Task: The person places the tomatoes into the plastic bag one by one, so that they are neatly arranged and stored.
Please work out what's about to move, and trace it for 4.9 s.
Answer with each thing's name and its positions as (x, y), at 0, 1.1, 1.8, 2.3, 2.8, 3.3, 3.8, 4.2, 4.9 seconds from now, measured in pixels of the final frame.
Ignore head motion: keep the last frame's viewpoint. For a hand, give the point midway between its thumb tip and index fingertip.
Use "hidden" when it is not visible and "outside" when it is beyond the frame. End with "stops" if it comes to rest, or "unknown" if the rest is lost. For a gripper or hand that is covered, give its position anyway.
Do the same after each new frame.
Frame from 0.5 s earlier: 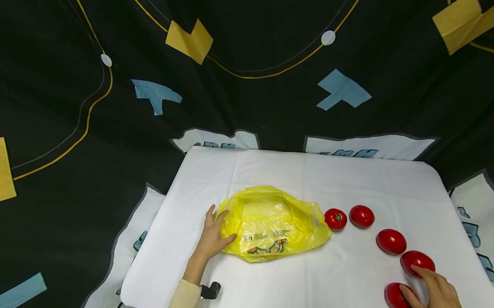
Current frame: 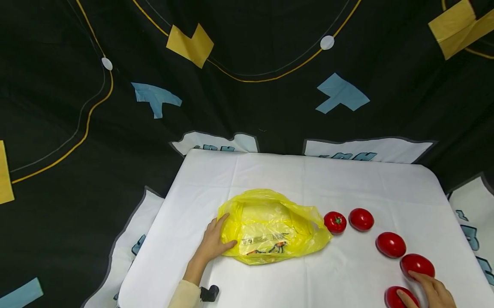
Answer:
red tomato: (398, 299) (398, 299) (398, 299) (399, 296) (386, 281) (344, 248) (303, 237) (281, 236) (263, 233)
right hand: (394, 280) (381, 301) (383, 299) (383, 296) (368, 277) (327, 244) (290, 234) (269, 234) (251, 231)

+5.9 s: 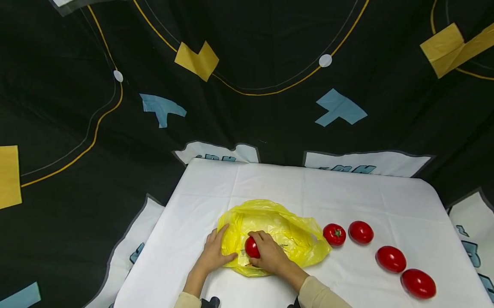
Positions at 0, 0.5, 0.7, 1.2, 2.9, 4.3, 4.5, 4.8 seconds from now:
red tomato: (418, 283) (418, 283) (418, 283) (418, 283) (416, 284) hidden (417, 271) (408, 264)
right hand: (242, 245) (242, 245) (242, 245) (254, 242) (401, 280) unknown

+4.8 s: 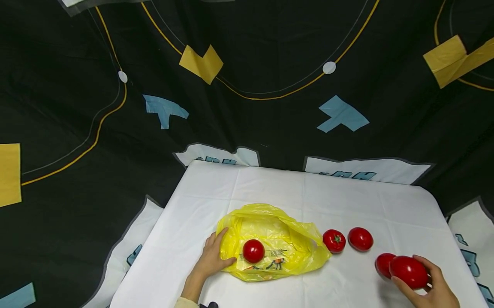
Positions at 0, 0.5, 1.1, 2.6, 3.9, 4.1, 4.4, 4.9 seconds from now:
red tomato: (408, 271) (369, 256) (311, 249) (274, 257) (268, 260) stops
right hand: (396, 266) (355, 252) (298, 245) (264, 253) (258, 257) (258, 257) (259, 256) (265, 256)

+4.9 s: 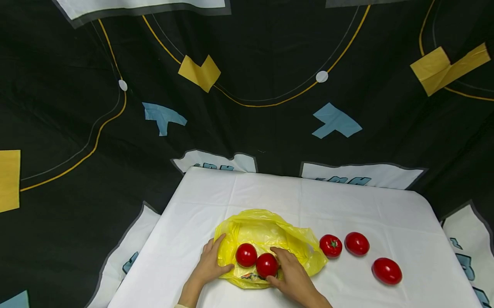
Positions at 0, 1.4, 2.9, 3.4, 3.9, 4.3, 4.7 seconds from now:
red tomato: (387, 271) (387, 271) (385, 271) (385, 271) (385, 271) (385, 270) (376, 259)
right hand: (262, 261) (361, 255) (375, 267) (375, 266) (374, 267) (374, 265) (366, 256)

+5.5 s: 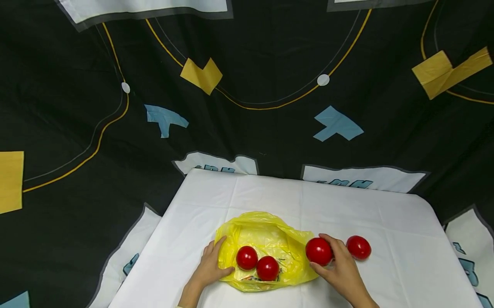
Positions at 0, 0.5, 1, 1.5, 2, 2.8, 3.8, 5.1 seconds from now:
red tomato: (319, 252) (293, 259) (294, 264) (291, 267) (291, 267) (290, 271) stops
right hand: (307, 248) (283, 255) (285, 262) (282, 265) (282, 265) (302, 250) (352, 245) (352, 246)

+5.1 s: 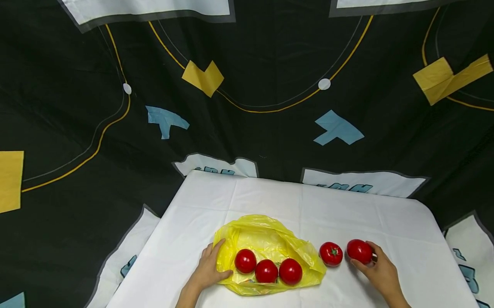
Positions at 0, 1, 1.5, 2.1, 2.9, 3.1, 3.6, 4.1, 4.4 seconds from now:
red tomato: (360, 252) (320, 244) (286, 247) (269, 248) (262, 246) stops
right hand: (352, 250) (311, 243) (278, 245) (262, 244) (256, 243) stops

